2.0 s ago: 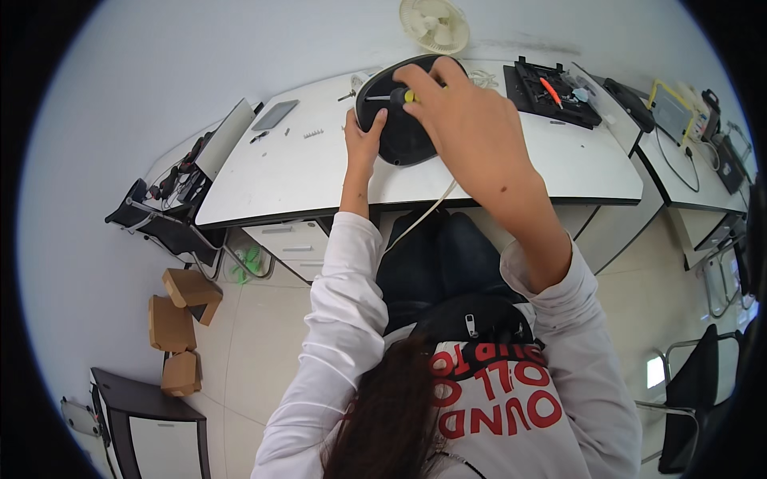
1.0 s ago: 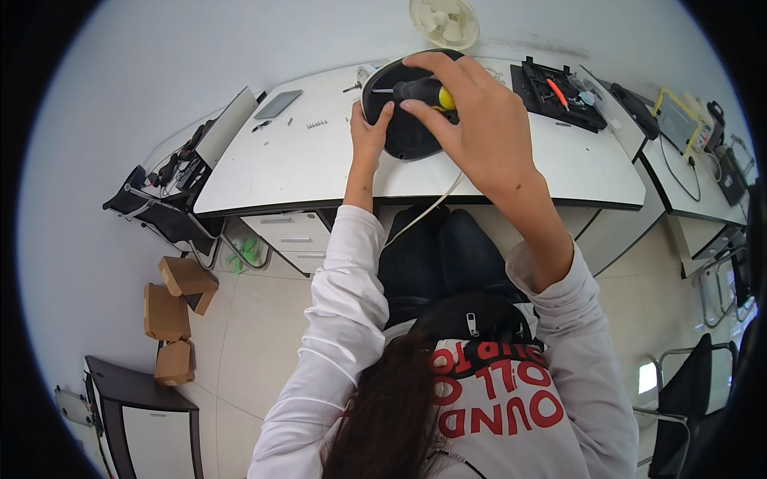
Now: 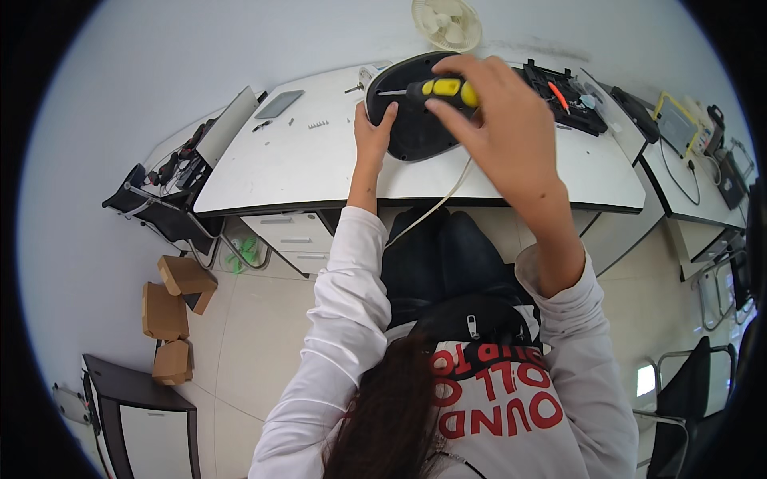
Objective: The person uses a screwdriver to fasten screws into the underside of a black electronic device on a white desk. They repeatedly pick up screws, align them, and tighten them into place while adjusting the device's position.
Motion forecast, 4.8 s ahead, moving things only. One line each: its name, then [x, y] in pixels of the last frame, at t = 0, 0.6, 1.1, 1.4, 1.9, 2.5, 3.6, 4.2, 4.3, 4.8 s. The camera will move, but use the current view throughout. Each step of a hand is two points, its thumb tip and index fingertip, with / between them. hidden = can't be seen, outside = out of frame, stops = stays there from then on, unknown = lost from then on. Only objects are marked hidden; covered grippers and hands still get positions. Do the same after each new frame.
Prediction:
black oval fan base: [416, 115] [408, 108] [369, 114] [361, 132] [360, 142] [371, 134] [385, 104] [409, 124] [411, 129] [404, 131]
black and yellow screwdriver: [429, 92] [554, 139] [464, 123] [479, 115] [473, 108] [460, 105] [493, 109] [488, 114] [487, 109] [466, 101]
off-white power cord: [441, 202] [441, 202] [442, 175] [466, 175] [480, 170] [481, 166] [479, 165] [479, 165] [479, 161] [467, 161]
left hand: [396, 104]/[382, 103] [374, 102]/[349, 89] [339, 99]/[325, 86] [325, 112]/[311, 101] [316, 124]/[304, 112] [337, 111]/[310, 86] [450, 113]/[450, 108] [426, 94]/[436, 77] [427, 99]/[439, 81] [428, 110]/[447, 82]
right hand: [440, 106]/[446, 74] [511, 95]/[522, 91] [455, 129]/[463, 118] [473, 121]/[472, 124] [464, 118]/[470, 119] [457, 117]/[460, 113] [476, 129]/[479, 111] [473, 119]/[476, 115] [471, 117]/[472, 113] [453, 112]/[455, 105]

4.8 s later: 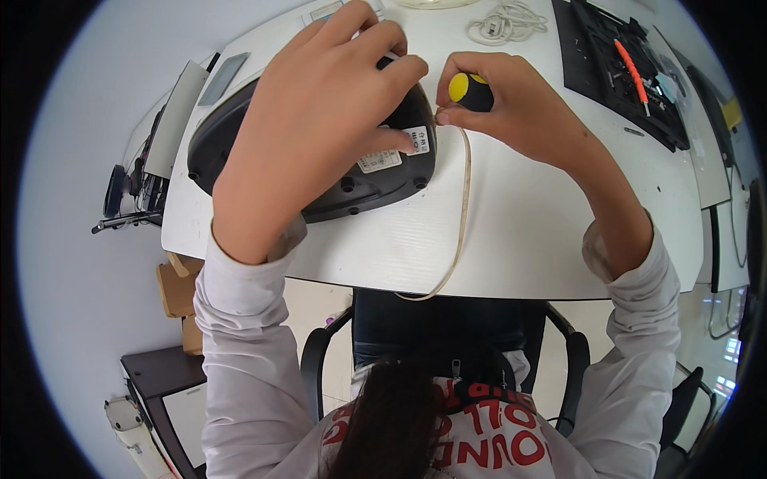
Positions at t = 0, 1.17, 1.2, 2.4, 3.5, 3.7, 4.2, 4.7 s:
black oval fan base: [348, 174] [339, 180] [339, 179] [323, 126] [418, 120] [429, 115] [370, 137] [324, 124]
black and yellow screwdriver: [472, 93] [477, 95] [475, 95] [565, 173] [573, 150] [577, 145] [516, 116] [499, 105]
small silver screw: hidden hidden hidden [218, 152] [218, 152] [221, 153] [167, 128] [236, 229]
off-white power cord: [465, 210] [459, 215] [458, 215] [462, 267] [466, 257] stops
left hand: [385, 133]/[423, 71] [409, 125]/[423, 83] [411, 126]/[425, 84] [439, 90]/[436, 61] [287, 108]/[290, 100] [298, 107]/[300, 104] [230, 108]/[228, 102] [341, 211]/[328, 182]
right hand: [443, 120]/[450, 98] [447, 142]/[453, 106] [446, 141]/[451, 104] [483, 127]/[488, 95] [531, 143]/[542, 88] [539, 141]/[548, 76] [481, 154]/[479, 101] [456, 152]/[455, 82]

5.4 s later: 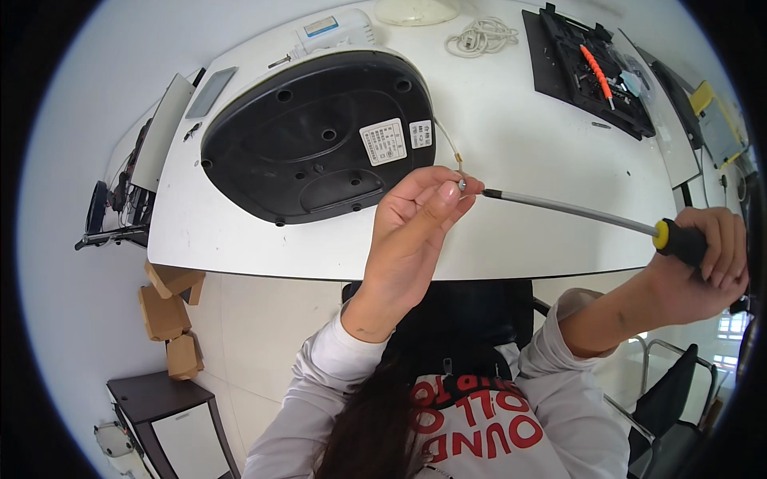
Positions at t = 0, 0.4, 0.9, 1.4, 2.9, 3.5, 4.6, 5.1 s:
black oval fan base: [321, 138] [321, 138] [321, 138] [321, 138] [321, 138] [330, 141] [332, 159] [338, 155]
black and yellow screwdriver: [662, 236] [645, 222] [638, 217] [634, 218] [538, 155] [504, 121] [476, 89] [505, 101]
small silver screw: [463, 186] [465, 175] [468, 173] [477, 178] [610, 78] hidden [464, 12] [482, 27]
off-white power cord: [457, 157] [457, 157] [457, 157] [457, 157] [457, 157] [469, 218] [459, 212] [456, 214]
left hand: [446, 188]/[458, 181] [442, 182]/[456, 175] [445, 185]/[457, 179] [450, 191]/[457, 178] [380, 103]/[388, 62] [351, 95]/[345, 44] [378, 117]/[362, 48] [382, 109]/[367, 46]
right hand: [750, 256]/[724, 286] [736, 238]/[713, 271] [727, 227]/[709, 259] [723, 226]/[707, 257] [455, 200]/[498, 178] [465, 136]/[484, 119] [442, 119]/[458, 86] [474, 130]/[488, 96]

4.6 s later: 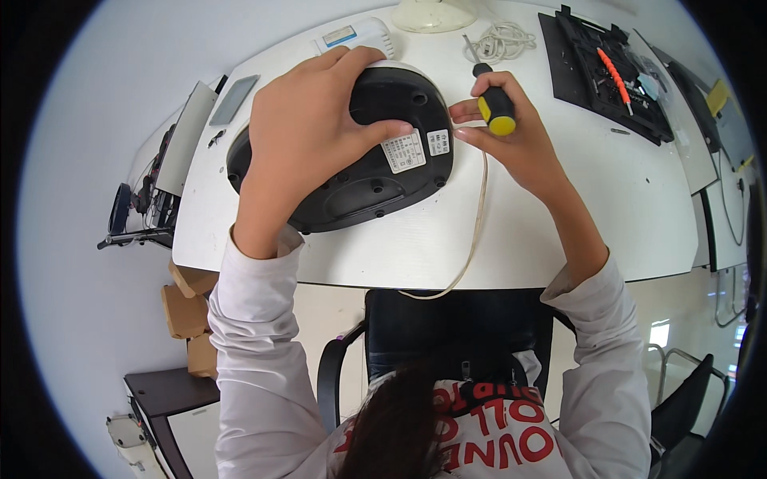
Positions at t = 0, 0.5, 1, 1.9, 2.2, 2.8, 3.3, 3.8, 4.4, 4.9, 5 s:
black oval fan base: [354, 168] [357, 165] [365, 168] [368, 170] [367, 169] [361, 140] [370, 126] stops
black and yellow screwdriver: [493, 99] [521, 112] [631, 275] [545, 268] [513, 274] [502, 291] [513, 304] [500, 262] [512, 240] [530, 286] [494, 271]
small silver screw: [465, 37] [508, 51] [521, 72] [414, 100] [409, 103] hidden hidden hidden hidden hidden hidden
left hand: [396, 130]/[377, 62] [400, 123]/[382, 60] [400, 121]/[382, 63] [399, 123]/[380, 63] [400, 121]/[380, 61] [412, 104]/[389, 49] [420, 101]/[394, 43] [416, 95]/[389, 40] stops
right hand: [460, 131]/[475, 97] [491, 141]/[505, 107] [561, 396]/[641, 342] [508, 392]/[563, 329] [468, 374]/[503, 342] [510, 323]/[552, 333] [538, 337]/[559, 314] [528, 309]/[525, 284] [530, 281]/[560, 238] [550, 305]/[582, 276] [539, 307]/[554, 275]

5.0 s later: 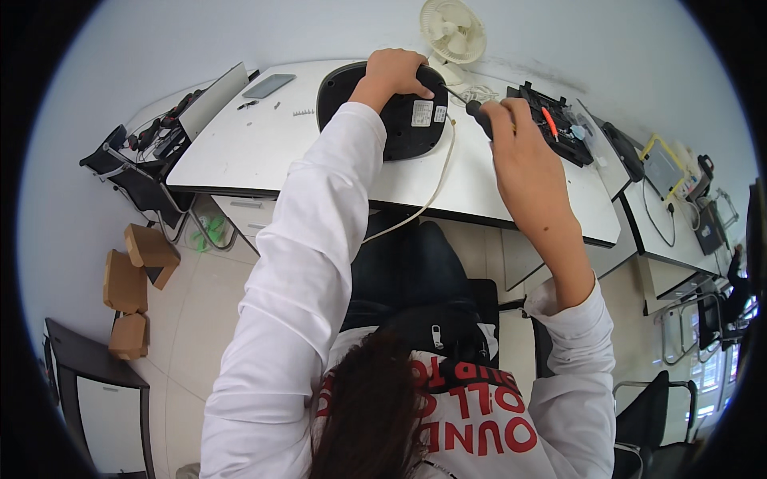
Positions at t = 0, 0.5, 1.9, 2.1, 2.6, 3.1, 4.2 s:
right hand: [498, 138]/[500, 110] [506, 131]/[508, 105] [510, 136]/[496, 105] [501, 138]/[494, 106] [509, 130]/[493, 105] [511, 129]/[491, 97] [503, 122]/[502, 80]

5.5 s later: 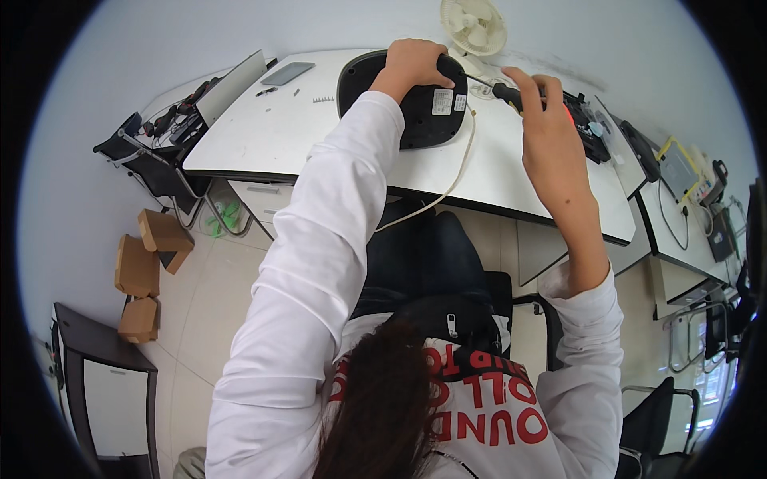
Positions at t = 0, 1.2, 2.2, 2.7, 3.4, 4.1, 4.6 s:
black and yellow screwdriver: [506, 92] [506, 94] [497, 95] [501, 99] [499, 106] [498, 109] [587, 106]
right hand: [535, 122]/[514, 77] [519, 112]/[515, 75] [503, 113]/[516, 81] [510, 129]/[516, 101] [506, 133]/[516, 98] [498, 127]/[523, 114] [626, 89]/[634, 85]

